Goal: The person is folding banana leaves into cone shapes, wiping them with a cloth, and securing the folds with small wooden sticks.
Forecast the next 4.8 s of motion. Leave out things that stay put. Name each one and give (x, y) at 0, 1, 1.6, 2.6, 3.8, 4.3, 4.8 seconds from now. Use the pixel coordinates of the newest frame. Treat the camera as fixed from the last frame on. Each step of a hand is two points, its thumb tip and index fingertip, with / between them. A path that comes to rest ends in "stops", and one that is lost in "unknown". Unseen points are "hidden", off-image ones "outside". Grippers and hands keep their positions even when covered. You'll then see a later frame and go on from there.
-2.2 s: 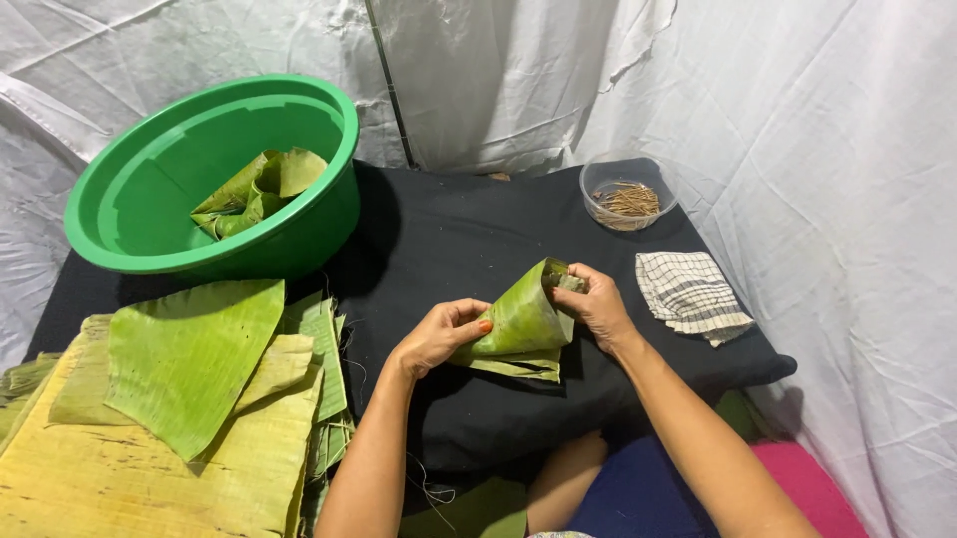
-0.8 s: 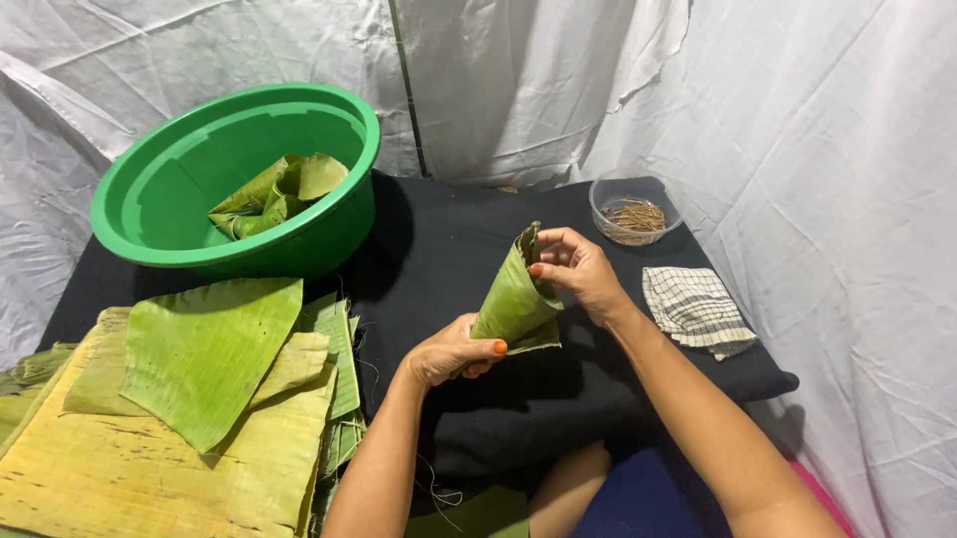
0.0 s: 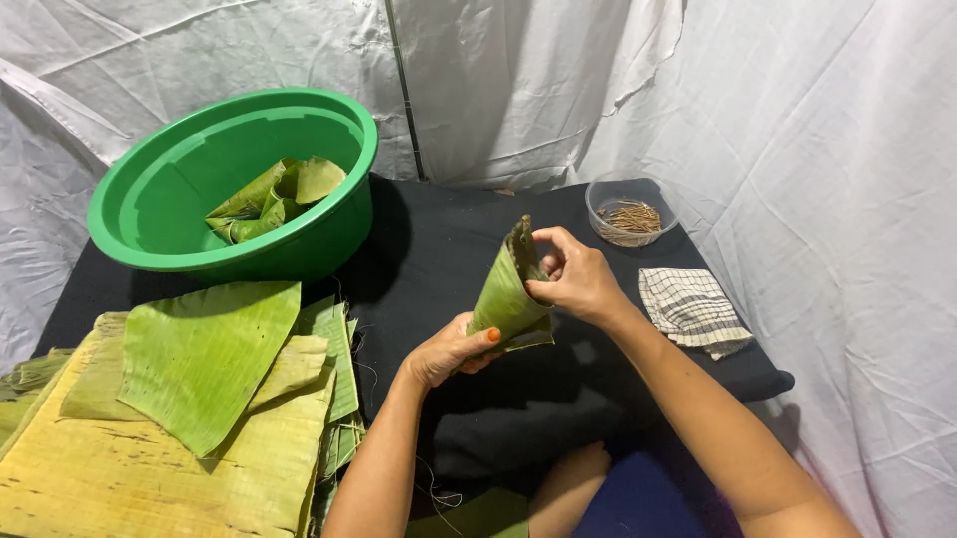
rolled banana leaf cone: (510, 296) (512, 297) (513, 296) (521, 304) (513, 263) (527, 260) (526, 276)
left hand: (501, 330)/(506, 333) (517, 339)/(503, 332) (514, 337)/(502, 329) (511, 342)/(502, 341) (516, 320)/(490, 287) (542, 349)/(530, 284) (559, 303)/(525, 283)
right hand: (523, 288)/(533, 240) (545, 285)/(538, 247) (543, 287)/(538, 262) (539, 250)/(542, 244) (566, 250)/(558, 240) (530, 286)/(536, 254) (534, 310)/(532, 271)

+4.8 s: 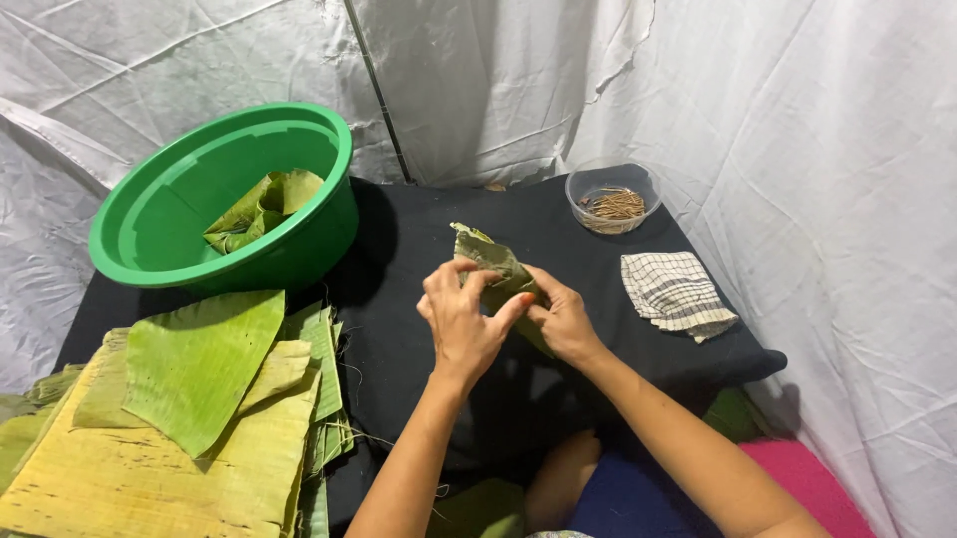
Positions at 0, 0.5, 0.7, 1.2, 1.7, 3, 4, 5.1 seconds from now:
rolled banana leaf cone: (502, 275) (495, 291) (498, 290) (498, 296) (491, 283) (536, 211) stops
left hand: (534, 300)/(501, 282) (497, 285)/(494, 290) (501, 292)/(504, 292) (507, 315)/(506, 293) (492, 303)/(480, 286) (530, 214)/(530, 194) (519, 220)/(514, 202) (522, 222)/(519, 201)
right hand: (514, 307)/(510, 269) (513, 346)/(498, 283) (506, 348)/(505, 316) (510, 352)/(506, 313) (515, 321)/(503, 281) (588, 204)/(583, 191) (601, 194)/(595, 191) (564, 207)/(551, 205)

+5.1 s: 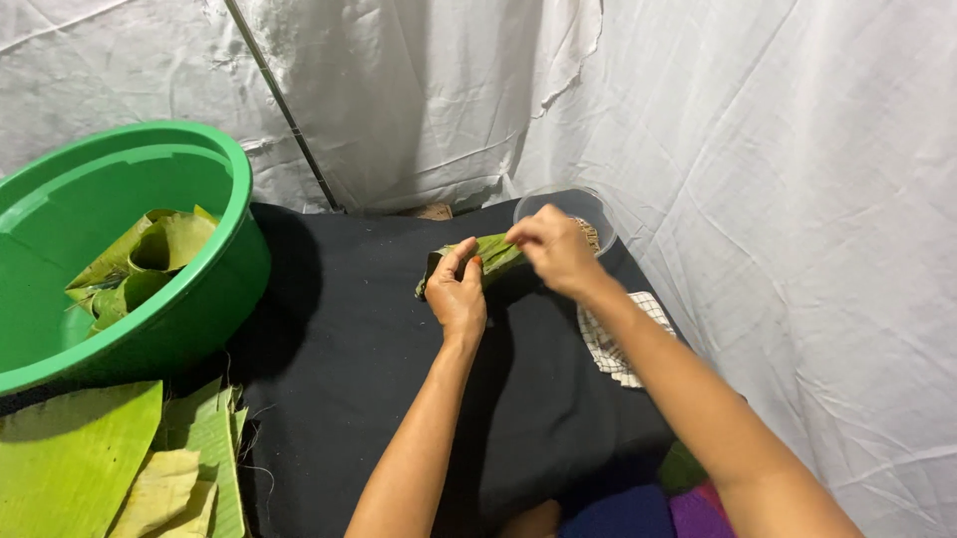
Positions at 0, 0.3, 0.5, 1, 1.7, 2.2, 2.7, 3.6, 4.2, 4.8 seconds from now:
rolled banana leaf cone: (487, 256) (479, 256) (477, 257) (474, 268) (462, 277) (457, 284) (421, 304) (429, 344) (378, 377) (371, 400)
small wooden stick: hidden hidden hidden hidden (464, 310) (454, 320) hidden hidden hidden (389, 475)
left hand: (477, 261)/(474, 238) (487, 267)/(485, 247) (486, 274)/(488, 253) (473, 290)/(478, 279) (440, 292)/(435, 277) (431, 305)/(407, 272) (403, 346)/(439, 332) (384, 413)/(384, 414) (314, 407)/(300, 354) (378, 461)/(348, 353)
right hand: (524, 244)/(509, 242) (503, 267)/(497, 263) (502, 273)/(497, 267) (496, 290)/(499, 286) (474, 302)/(473, 297) (460, 312)/(464, 302) (476, 360)/(462, 324) (472, 319)/(465, 312) (409, 432)/(399, 384) (391, 356)/(374, 315)

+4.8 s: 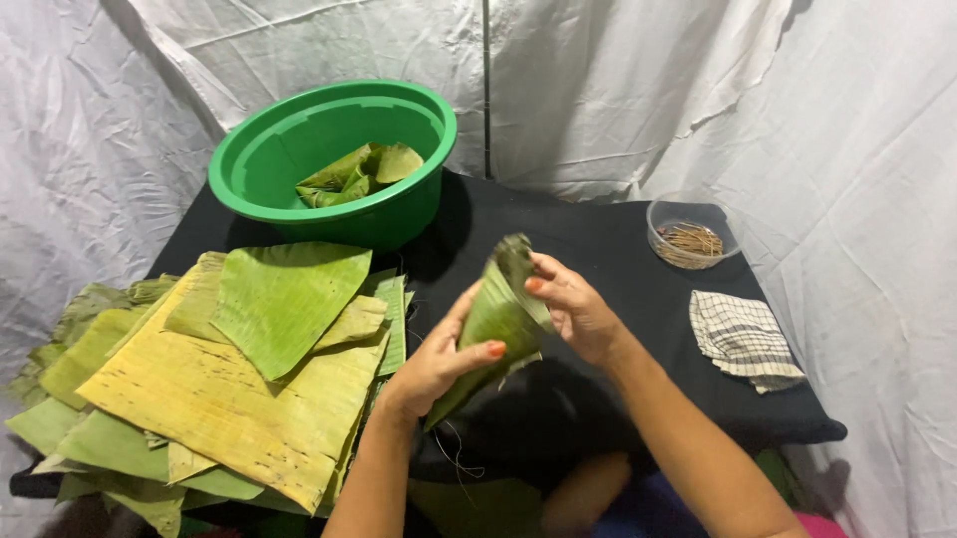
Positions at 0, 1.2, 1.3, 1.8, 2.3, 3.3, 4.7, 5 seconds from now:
rolled banana leaf cone: (493, 324) (347, 155) (343, 162) (298, 193) stops
bright green banana leaf piece: (289, 302) (289, 302) (289, 302) (289, 302) (282, 302) (273, 296) (265, 345) (280, 371)
small wooden stick: (505, 377) (320, 137) (311, 152) hidden hidden hidden hidden hidden
left hand: (510, 353)/(495, 274) (268, 178)/(246, 167) (278, 195)/(254, 172) (246, 284)/(240, 261) (266, 328)/(250, 296) (244, 327)/(244, 298) (225, 350)/(217, 337) (226, 369)/(235, 349)
right hand: (528, 284)/(513, 255) (408, 160)/(417, 137) (396, 166)/(407, 143) (363, 222)/(346, 206) (372, 278)/(371, 237) (379, 276)/(375, 253) (380, 279)/(377, 264) (438, 326)/(425, 320)

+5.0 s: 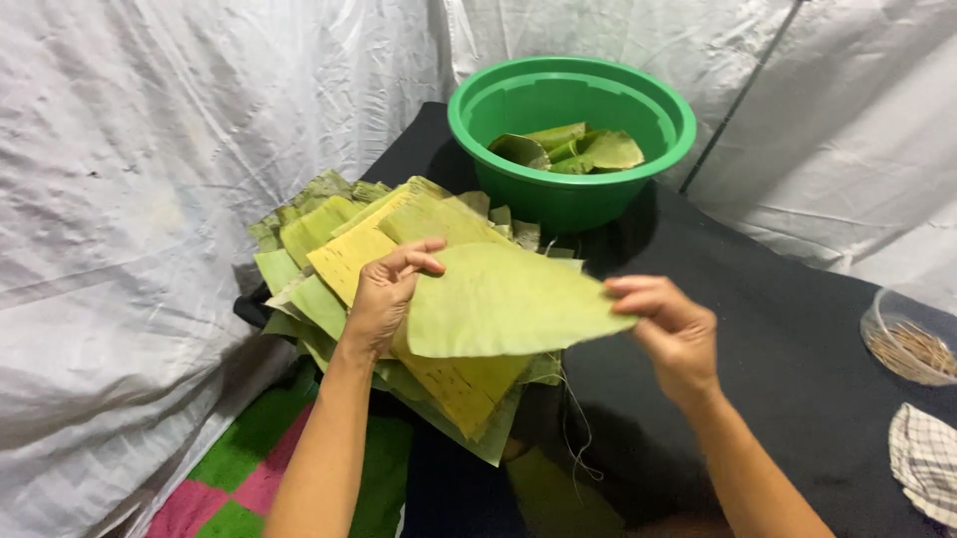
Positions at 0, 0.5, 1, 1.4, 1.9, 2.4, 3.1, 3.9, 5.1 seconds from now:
bright green banana leaf piece: (505, 302) (498, 331) (541, 350) (636, 350) (715, 375) stops
white checkered cloth: (927, 460) (927, 460) (927, 460) (927, 460) (927, 460) outside (768, 367) (785, 340) (725, 325)
left hand: (424, 279)/(440, 266) (439, 313)/(445, 279) (496, 323)/(501, 301) (577, 305)/(604, 281) (655, 332)/(680, 325) (668, 342)/(684, 328) (668, 343)/(687, 329) (669, 339)/(688, 327) (702, 355)/(723, 332)
right hand: (622, 320)/(616, 309) (569, 349)/(584, 320) (603, 353)/(607, 331) (698, 362)/(714, 337) (823, 412)/(820, 394) (926, 420)/(902, 401) (724, 402)/(718, 355) (760, 351)/(737, 332) (766, 425)/(779, 403)

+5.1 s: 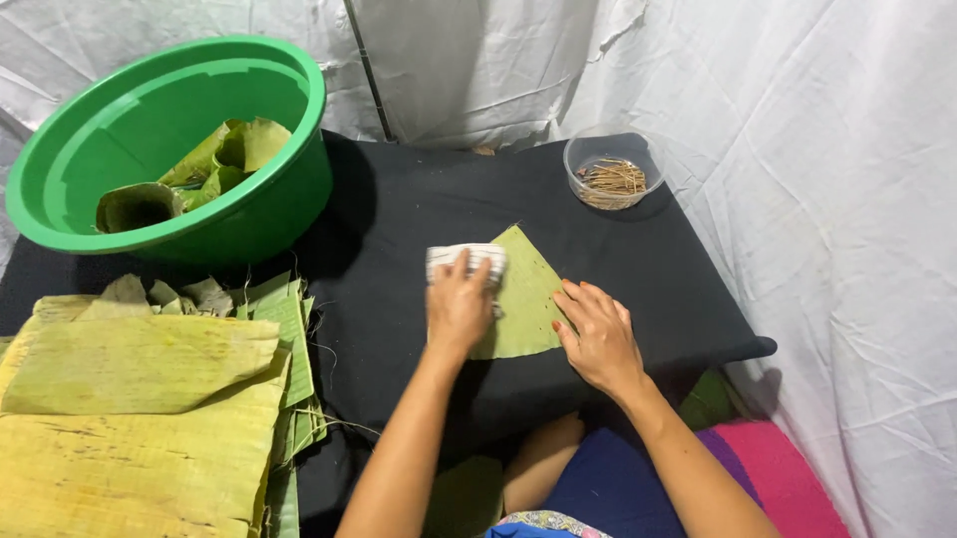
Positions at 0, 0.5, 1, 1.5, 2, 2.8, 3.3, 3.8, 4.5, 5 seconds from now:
bright green banana leaf piece: (516, 299) (516, 299) (516, 299) (516, 299) (508, 301) (477, 288) (497, 296) (496, 304) stops
white checkered cloth: (465, 272) (472, 302) (499, 264) (473, 282) (415, 300) (349, 293) (443, 280) (436, 269) (430, 284) (509, 259)
left hand: (485, 293)/(488, 263) (487, 321)/(497, 294) (516, 282)/(523, 260) (489, 301)/(498, 281) (426, 317)/(431, 292) (369, 301)/(345, 275) (459, 300)/(466, 276) (447, 283)/(457, 268) (440, 371)/(453, 347) (449, 363)/(449, 350)
right hand: (555, 324)/(556, 297) (555, 323)/(557, 297) (561, 321)/(557, 296) (559, 325)/(554, 298) (533, 288)/(535, 253) (542, 293)/(531, 301) (541, 316)/(530, 316) (546, 316)/(531, 315) (429, 310)/(426, 272) (542, 272)/(518, 259)

